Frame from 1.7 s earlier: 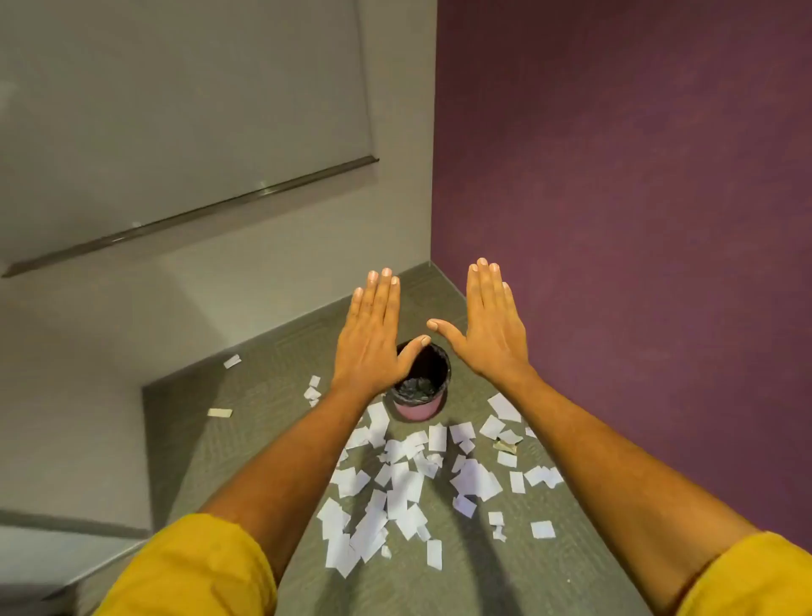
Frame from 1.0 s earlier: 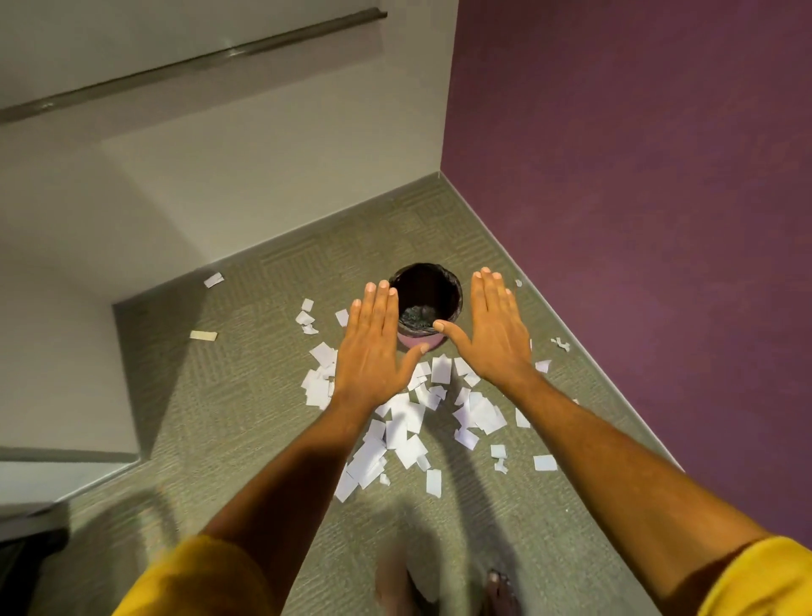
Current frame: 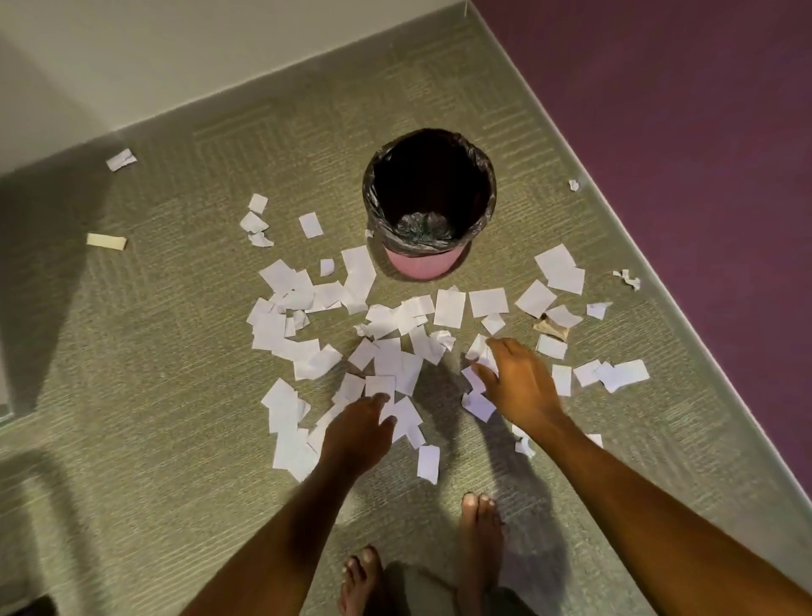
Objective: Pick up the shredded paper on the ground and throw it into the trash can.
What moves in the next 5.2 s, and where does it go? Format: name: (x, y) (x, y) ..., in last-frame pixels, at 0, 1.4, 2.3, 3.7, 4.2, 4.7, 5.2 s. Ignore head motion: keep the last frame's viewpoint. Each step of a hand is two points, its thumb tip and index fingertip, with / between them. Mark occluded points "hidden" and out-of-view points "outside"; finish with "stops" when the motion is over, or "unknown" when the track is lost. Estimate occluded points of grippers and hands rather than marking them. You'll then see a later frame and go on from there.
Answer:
white paper piece: (449, 307) (449, 307) (455, 301) (463, 206) hidden hidden hidden
small white paper scrap: (420, 306) (420, 306) (423, 305) (431, 240) hidden hidden hidden
left hand: (396, 415)/(388, 392) (419, 319)/(417, 298) (419, 317)/(413, 310) (418, 207)/(418, 209) (434, 240)/(447, 253) (411, 341)/(415, 311) (403, 324)/(409, 324)
right hand: (476, 364)/(491, 349) (452, 313)/(460, 285) (457, 310)/(468, 304) (463, 222)/(471, 207) (495, 240)/(495, 230) (480, 296)/(488, 285) (480, 318)/(489, 290)

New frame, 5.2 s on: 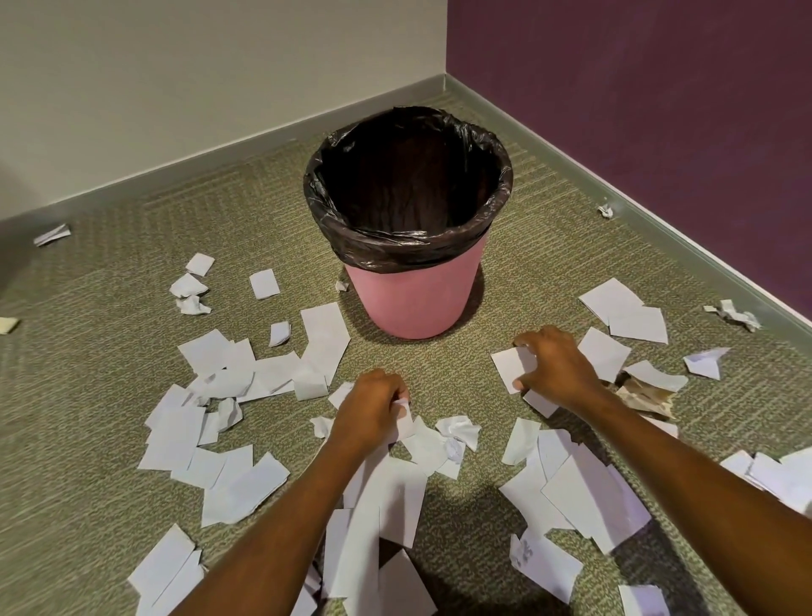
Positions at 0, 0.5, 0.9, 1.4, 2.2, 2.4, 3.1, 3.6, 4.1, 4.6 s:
bunch of white paper scraps: (402, 419) (366, 406) (371, 413) (373, 401) (446, 302) (422, 219) (408, 202) hidden hidden hidden
white paper pieces: (513, 368) (506, 364) (510, 355) (540, 407) (450, 271) (473, 178) hidden hidden hidden hidden
crumpled white paper scraps: (444, 443) (444, 443) (444, 443) (444, 443) (444, 443) (444, 443) (444, 443) (444, 443) (450, 434) (467, 425)
small white paper scraps: hidden hidden hidden hidden hidden hidden (313, 472) (313, 472) (322, 458) (297, 422)
left hand: (391, 409)/(400, 407) (358, 390)/(353, 386) (374, 408)/(356, 397) (365, 387)/(354, 394) (425, 288)/(439, 280) (403, 216)/(417, 207) (293, 134)/(357, 193) (353, 260)/(376, 260) (340, 427)/(335, 401) (303, 406)/(304, 421)
right hand: (514, 391)/(520, 346) (502, 385)/(509, 338) (516, 362)/(521, 340) (546, 421)/(543, 393) (504, 278)/(498, 268) (507, 190)/(494, 187) (452, 120)/(441, 163) (428, 274)/(420, 262) (470, 436)/(436, 413) (453, 435)/(449, 422)

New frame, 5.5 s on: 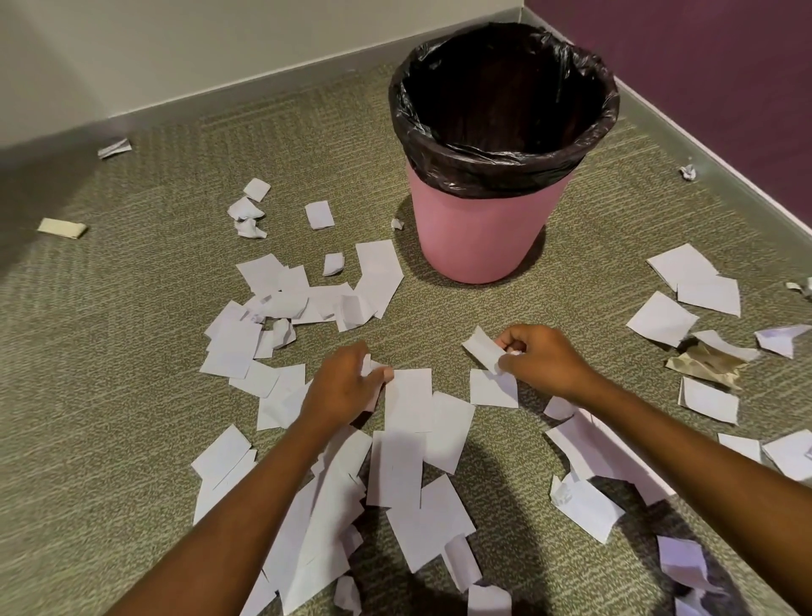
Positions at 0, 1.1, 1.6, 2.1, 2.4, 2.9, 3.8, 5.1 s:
crumpled white paper scraps: (488, 351) (503, 100) hidden hidden hidden hidden hidden hidden
small white paper scraps: (373, 378) (486, 59) hidden hidden hidden hidden hidden hidden
stack of white paper pieces: (409, 400) (409, 400) (409, 400) (409, 400) (409, 400) (413, 394) (401, 422) (390, 344)
stack of white paper pieces: (494, 389) (494, 389) (494, 389) (494, 389) (494, 389) (485, 386) (442, 426) (461, 305)
left hand: (388, 367)/(361, 375) (402, 32)/(500, 57) unknown
right hand: (502, 368)/(498, 358) (570, 17)/(540, 15) unknown

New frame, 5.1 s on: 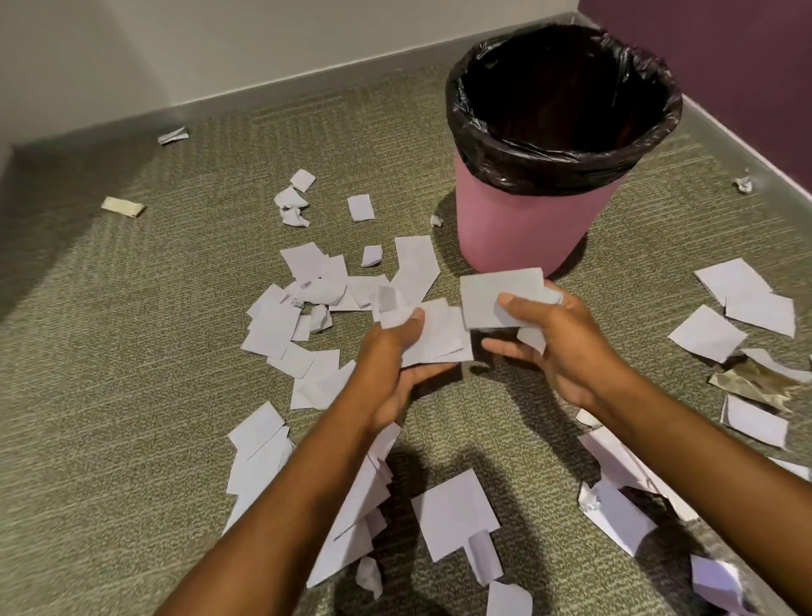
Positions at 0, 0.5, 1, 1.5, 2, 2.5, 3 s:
stack of white paper pieces: (431, 333) (431, 188) (535, 70) (575, 103) hidden hidden hidden
stack of white paper pieces: (504, 300) (512, 166) (561, 89) hidden hidden hidden hidden
white paper pieces: (455, 514) (455, 514) (455, 514) (455, 514) (455, 514) (479, 519) (475, 495)
left hand: (425, 317)/(433, 310) (464, 179)/(470, 174) outside/(568, 40) (459, 20)/(515, 117) (455, 209)/(478, 213) (524, 562)/(507, 468) (484, 510)/(472, 479)
right hand: (501, 305)/(501, 289) (503, 181)/(515, 152) (584, 9)/(548, 51) outside/(587, 64) (542, 196)/(532, 196) (483, 363)/(482, 347) (471, 498)/(460, 474)

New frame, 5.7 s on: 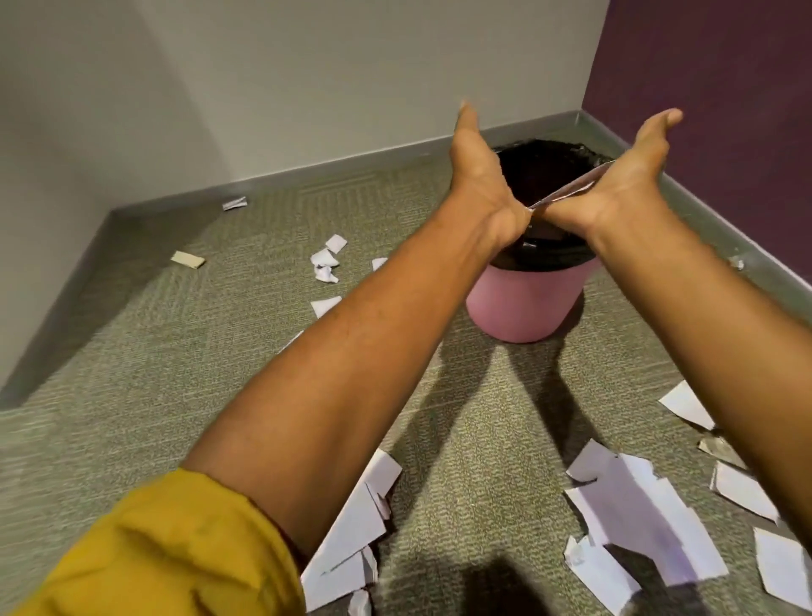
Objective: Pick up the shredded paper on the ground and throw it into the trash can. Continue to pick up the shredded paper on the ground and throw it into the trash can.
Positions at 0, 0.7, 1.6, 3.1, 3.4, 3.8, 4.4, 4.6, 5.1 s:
bunch of white paper scraps: (296, 368) (296, 368) (303, 359) (298, 345) (329, 303) (374, 242) (477, 195) (486, 205) hidden
bunch of white paper scraps: (384, 346) (384, 346) (389, 346) (372, 338) (369, 292) (405, 236) (517, 191) (522, 204) hidden
left hand: (491, 105)/(549, 157) (380, 131)/(426, 189) (315, 375)/(293, 352) (303, 332)/(289, 322) (326, 285)/(325, 287) (383, 223)/(389, 230) (426, 119)/(508, 167) (437, 130)/(495, 174) (398, 183)/(429, 198)
right hand: (657, 109)/(569, 174) (479, 145)/(467, 164) (383, 355)/(391, 329) (368, 335)/(378, 326) (358, 276)/(366, 282) (392, 215)/(398, 218) (547, 123)/(495, 169) (554, 134)/(530, 184) (472, 194)/(464, 197)

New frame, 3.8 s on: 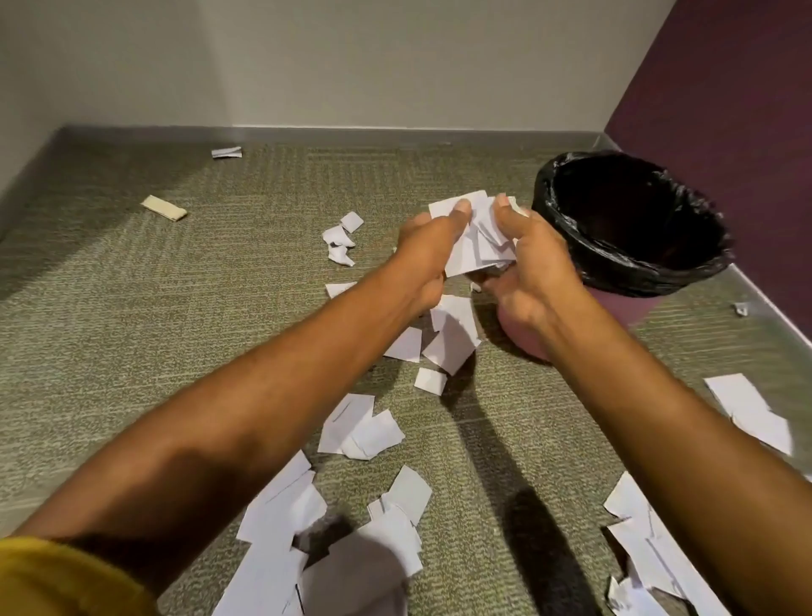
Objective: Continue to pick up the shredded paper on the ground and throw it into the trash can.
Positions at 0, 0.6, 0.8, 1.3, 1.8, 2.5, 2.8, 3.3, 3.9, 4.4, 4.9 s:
bunch of white paper scraps: (457, 232) (628, 205) (630, 220) hidden hidden hidden hidden hidden hidden hidden hidden
bunch of white paper scraps: (495, 232) (658, 207) (654, 223) hidden hidden hidden hidden hidden hidden hidden hidden
folded white paper scraps: (405, 344) hidden hidden hidden (413, 344) (403, 308) (397, 314) (377, 316) (372, 348) (359, 355) (418, 328)
white paper piece: (450, 348) (450, 348) (450, 348) (450, 348) (450, 348) (450, 348) (448, 348) (446, 335) (443, 360) (448, 384) (488, 333)
left hand: (467, 213)/(465, 221) (582, 101)/(638, 178) (590, 117)/(620, 182) (506, 169)/(535, 194) (409, 361)/(417, 326) (410, 312)/(410, 304) (407, 310)/(405, 305) (392, 331)/(372, 327) (368, 370)/(363, 356) (361, 377)/(353, 349) (440, 319)/(439, 304)
right hand: (490, 205)/(484, 210) (717, 137)/(619, 176) (718, 151)/(645, 200) (599, 200)/(588, 201) (469, 327)/(467, 321) (425, 386)/(432, 377) (436, 354)/(480, 337) (430, 352)/(459, 338) (429, 381)/(454, 369) (431, 406)/(450, 397) (448, 354)/(456, 341)

